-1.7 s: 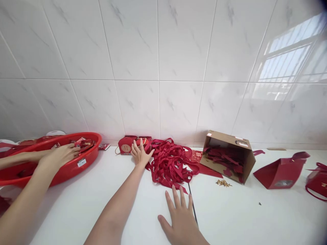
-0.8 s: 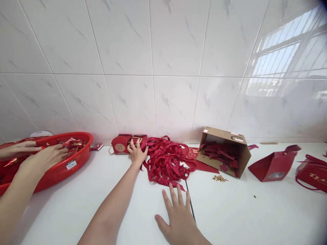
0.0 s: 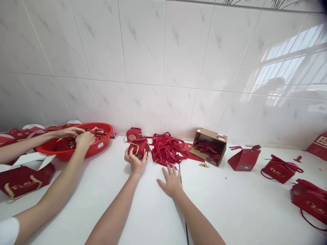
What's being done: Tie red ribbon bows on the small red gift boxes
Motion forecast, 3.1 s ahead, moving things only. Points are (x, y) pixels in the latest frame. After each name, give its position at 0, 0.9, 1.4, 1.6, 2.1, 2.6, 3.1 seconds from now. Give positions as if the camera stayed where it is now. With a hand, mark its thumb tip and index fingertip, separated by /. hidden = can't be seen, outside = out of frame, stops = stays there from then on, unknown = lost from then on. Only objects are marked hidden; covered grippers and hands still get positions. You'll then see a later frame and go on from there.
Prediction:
small red gift box with gold cord handles: (139, 149) (140, 210) (145, 223) (145, 224) (144, 222) outside outside
red satin ribbon: hidden (173, 187) (175, 193) (179, 192) (190, 164) hidden outside
left hand: (145, 153)/(132, 148) (145, 223)/(135, 203) (147, 239)/(137, 212) (146, 240)/(136, 213) (147, 239)/(137, 214) outside (137, 221)/(137, 214)
right hand: (159, 178)/(163, 167) (171, 210)/(171, 192) (182, 216)/(180, 199) (181, 207)/(184, 199) (200, 165)/(194, 153) unknown

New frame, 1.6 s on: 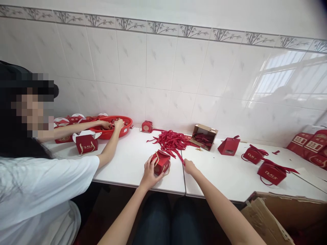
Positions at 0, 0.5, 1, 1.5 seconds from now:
small red gift box with gold cord handles: (162, 163) (161, 162) (174, 173) (176, 174)
red satin ribbon: (180, 157) (187, 136) (227, 149) (191, 184)
left hand: (162, 172)/(157, 157) (162, 172)/(158, 157) (171, 187)/(169, 171) (158, 160)/(157, 159)
right hand: (181, 164)/(183, 162) (193, 134)/(190, 130) (240, 136)/(238, 134) (184, 161)/(184, 159)

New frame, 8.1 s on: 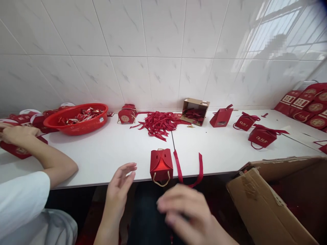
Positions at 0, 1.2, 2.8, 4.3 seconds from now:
red satin ribbon: (192, 185) (187, 175) hidden (158, 161)
left hand: (134, 172)/(134, 166) (159, 162)/(166, 157) (154, 160)/(154, 155) (123, 169)/(122, 172)
right hand: (170, 228)/(162, 219) (179, 161)/(176, 160) unknown

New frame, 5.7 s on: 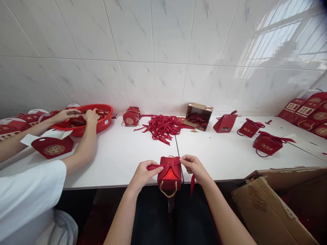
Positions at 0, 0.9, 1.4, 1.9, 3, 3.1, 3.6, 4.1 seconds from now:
left hand: (164, 167)/(160, 170) (155, 177)/(157, 179) (147, 171)/(148, 168) (146, 172)/(148, 167) (154, 149)/(151, 144) (160, 144)/(158, 141) (163, 132)/(162, 130) (165, 138)/(167, 144)
right hand: (180, 159)/(182, 164) (186, 175)/(185, 181) (189, 167)/(190, 160) (186, 167)/(186, 163) (204, 145)/(203, 143) (200, 141)/(197, 139) (186, 133)/(184, 136) (179, 134)/(177, 138)

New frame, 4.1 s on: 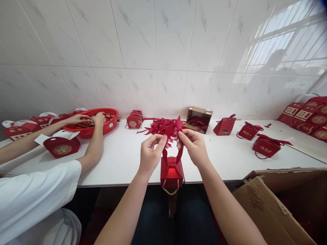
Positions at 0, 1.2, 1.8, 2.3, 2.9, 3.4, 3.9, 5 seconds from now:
red satin ribbon: (172, 163) (173, 161) (172, 146) (170, 148) (174, 156) (173, 164) stops
left hand: (167, 137)/(168, 142) (158, 129)/(156, 129) (175, 146)/(170, 137) (164, 139)/(164, 131) (143, 151)/(142, 150) (153, 163)/(152, 161) (165, 164)/(162, 161) (166, 165)/(163, 158)
right hand: (179, 133)/(177, 137) (188, 130)/(184, 129) (175, 144)/(171, 144) (178, 150)/(169, 149) (204, 151)/(201, 151) (199, 158)/(199, 152) (184, 161)/(180, 155) (185, 159)/(190, 170)

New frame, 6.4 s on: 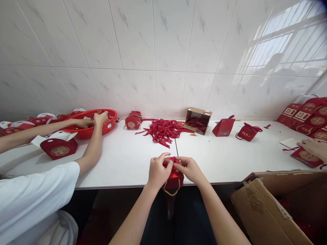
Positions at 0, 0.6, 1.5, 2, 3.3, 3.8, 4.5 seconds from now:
left hand: (170, 161)/(172, 155) (164, 161)/(159, 164) (165, 167)/(160, 174) (174, 157)/(171, 169) (171, 167)/(172, 163) (171, 167)/(171, 165) (168, 167)/(169, 166)
right hand: (174, 164)/(171, 161) (174, 162)/(173, 164) (173, 164)/(171, 165) (173, 166)/(170, 168) (172, 164)/(170, 172) (172, 164)/(172, 166) (172, 168)/(171, 168)

